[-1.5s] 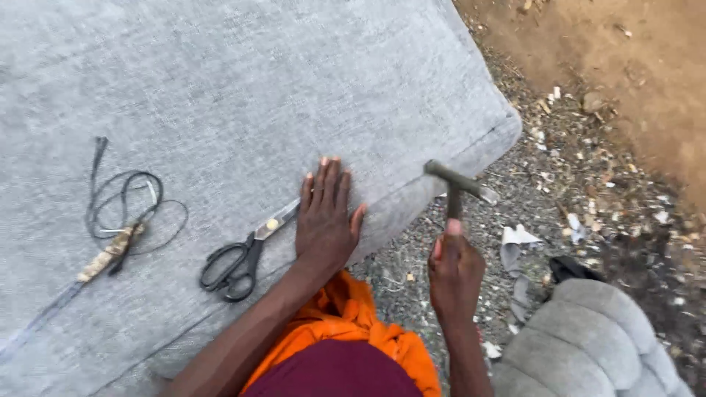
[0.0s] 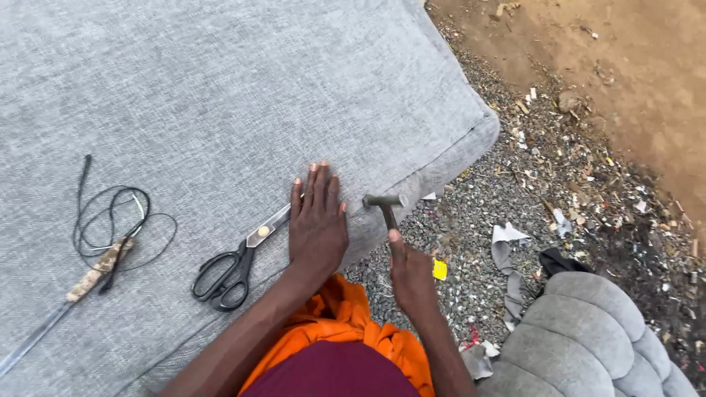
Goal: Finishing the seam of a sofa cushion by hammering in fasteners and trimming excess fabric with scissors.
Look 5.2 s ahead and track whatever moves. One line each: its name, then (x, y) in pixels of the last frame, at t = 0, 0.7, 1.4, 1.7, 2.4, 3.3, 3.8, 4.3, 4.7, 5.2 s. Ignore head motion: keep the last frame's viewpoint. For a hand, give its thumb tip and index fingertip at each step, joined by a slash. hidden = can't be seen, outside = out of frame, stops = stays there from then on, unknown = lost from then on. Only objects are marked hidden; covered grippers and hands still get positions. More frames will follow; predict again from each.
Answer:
T-shaped metal hammer: (392, 225) (423, 218) (445, 204) (443, 192) (414, 198) (459, 184) (486, 209) (409, 206) (412, 207) (432, 246)
black-handled tailor's scissors: (249, 244) (249, 244) (249, 244) (249, 244) (249, 244) (249, 244) (249, 244) (249, 244) (249, 244) (260, 227)
left hand: (346, 203)/(336, 178) (349, 199)/(338, 175) (345, 201)/(333, 176) (347, 202)/(332, 176) (349, 202)/(331, 174) (354, 202)/(335, 174) (356, 203)/(336, 173) (355, 201)/(337, 172) (355, 200)/(337, 173) (278, 222)/(269, 206)
right hand: (396, 235)/(394, 276) (414, 242)/(408, 236) (445, 218)/(418, 251) (449, 208)/(426, 243) (421, 207)/(408, 245) (462, 200)/(431, 233) (462, 220)/(442, 235) (413, 226)/(416, 240) (415, 219)/(403, 249) (435, 256)/(421, 286)

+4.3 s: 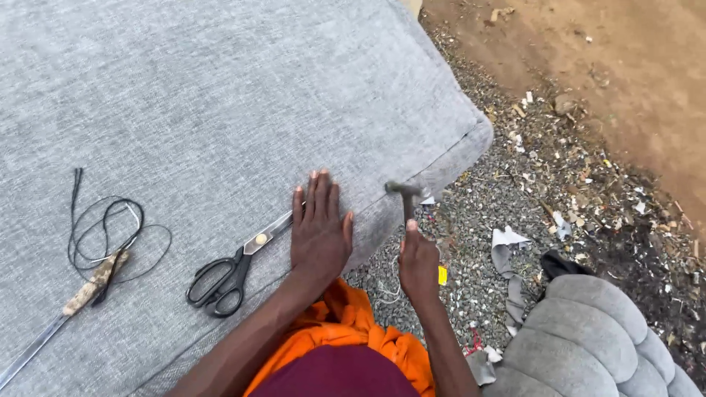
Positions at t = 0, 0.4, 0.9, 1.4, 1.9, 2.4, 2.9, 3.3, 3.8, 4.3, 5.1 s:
T-shaped metal hammer: (409, 215) (412, 216) (433, 255) (440, 231) (419, 207) (435, 178) (465, 167) (448, 208) (461, 225) (410, 215) (429, 198)
black-handled tailor's scissors: (246, 251) (246, 251) (262, 241) (259, 206) stops
left hand: (356, 212)/(337, 185) (356, 212)/(338, 185) (280, 234)/(272, 219) (333, 198)/(324, 167) (397, 223)/(372, 173) (395, 220)/(370, 173) (392, 224)/(369, 172) (394, 225)/(374, 168) (397, 219)/(374, 161) (393, 214)/(364, 160) (395, 211)/(380, 168)
right hand: (414, 236)/(417, 249) (415, 229)/(404, 259) (436, 265)/(423, 295) (449, 240)/(432, 268) (425, 216)/(415, 237) (442, 193)/(433, 229) (468, 182)/(448, 217) (453, 221)/(436, 251) (449, 231)/(433, 250) (422, 229)/(414, 249) (447, 207)/(425, 233)

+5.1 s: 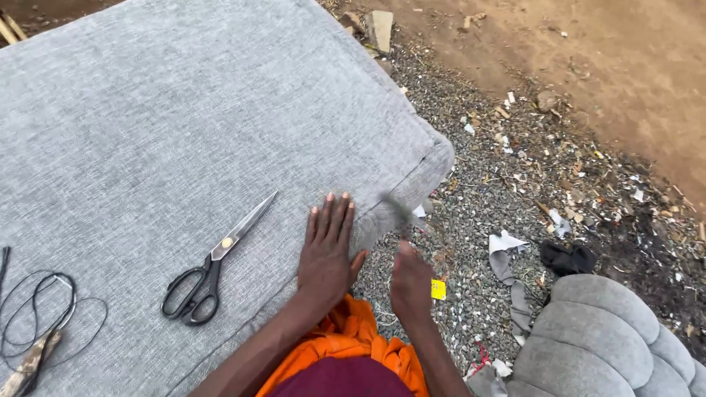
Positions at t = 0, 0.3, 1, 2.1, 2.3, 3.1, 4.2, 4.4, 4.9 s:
T-shaped metal hammer: (404, 235) (449, 235) (422, 221) (412, 219) (464, 238) (440, 213) (433, 287) (431, 275) (416, 249)
left hand: (370, 249)/(352, 205) (369, 252)/(353, 207) (372, 255)/(356, 207) (369, 260)/(359, 210) (371, 261)/(360, 209) (368, 260)/(360, 210) (361, 265)/(361, 209) (361, 269)/(363, 211) (376, 278)/(362, 207)
right hand: (423, 243)/(402, 272) (444, 245)/(415, 273) (426, 243)/(412, 273) (421, 231)/(405, 264) (445, 241)/(416, 263) (450, 224)/(421, 250) (439, 302)/(419, 337) (437, 294)/(416, 325) (433, 263)/(421, 291)

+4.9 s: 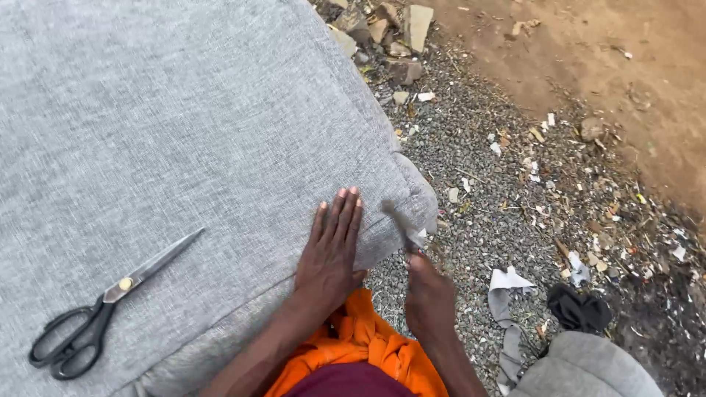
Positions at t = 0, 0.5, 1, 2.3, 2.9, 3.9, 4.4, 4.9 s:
T-shaped metal hammer: (411, 248) (482, 234) (470, 240) (464, 227) (461, 227) (388, 225) (362, 233) (362, 233)
black-handled tailor's scissors: (111, 297) (111, 297) (111, 297) (111, 297) (111, 297) (224, 239) (251, 243) (389, 296)
left hand: (370, 274)/(357, 202) (379, 220)/(361, 195) (378, 201)/(370, 195) (366, 205)/(369, 204) (371, 201)/(384, 193) (275, 240)/(263, 211) (261, 227)/(254, 217) (388, 258)/(388, 254)
right hand: (428, 265)/(414, 292) (477, 249)/(463, 285) (465, 255)/(454, 291) (464, 251)/(450, 285) (461, 251)/(445, 283) (389, 258)/(380, 263) (369, 264)/(367, 255) (377, 289)/(347, 288)

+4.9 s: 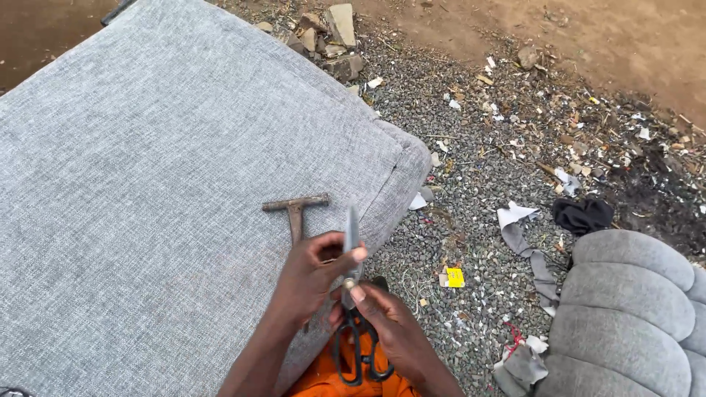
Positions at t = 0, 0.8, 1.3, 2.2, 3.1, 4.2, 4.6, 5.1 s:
black-handled tailor's scissors: (352, 296) (385, 260) (376, 250) (375, 247) (382, 250) (375, 251) (376, 251) (392, 259)
left hand: (359, 259)/(359, 255) (366, 207)/(365, 204) (364, 204)/(364, 202) (363, 204)/(363, 203) (361, 202)/(361, 202) (359, 200)/(357, 200) (359, 196)/(358, 196) (378, 170)/(382, 166)
right hand: (358, 291)/(332, 301) (375, 247)/(364, 271) (370, 241)/(357, 268) (365, 242)/(352, 260) (367, 241)/(356, 260) (360, 242)/(347, 259) (359, 247)/(350, 255) (368, 250)/(355, 261)

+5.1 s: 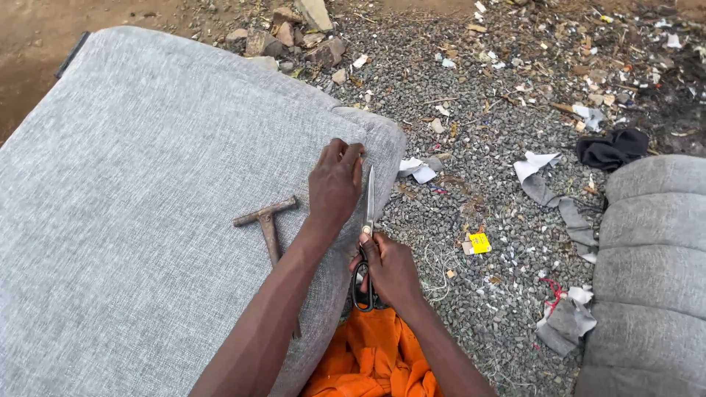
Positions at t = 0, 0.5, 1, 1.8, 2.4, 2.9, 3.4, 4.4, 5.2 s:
black-handled tailor's scissors: (367, 238) (374, 233) (374, 235) (376, 231) (368, 207) (367, 204) (369, 211) (371, 210) (312, 195)
left hand: (357, 158)/(362, 153) (358, 154)/(363, 152) (342, 156)/(343, 151) (348, 159)/(346, 150) (336, 141)/(339, 135) (331, 134)/(334, 132) (333, 133)/(333, 135) (325, 140)/(320, 141) (315, 215)/(308, 198)
right hand: (363, 237)/(356, 250) (374, 232)/(360, 244) (370, 235)/(358, 250) (374, 231)/(365, 243) (370, 223)/(374, 202) (370, 239)/(374, 202) (379, 243)/(374, 210) (384, 241)/(377, 208) (329, 230)/(323, 197)

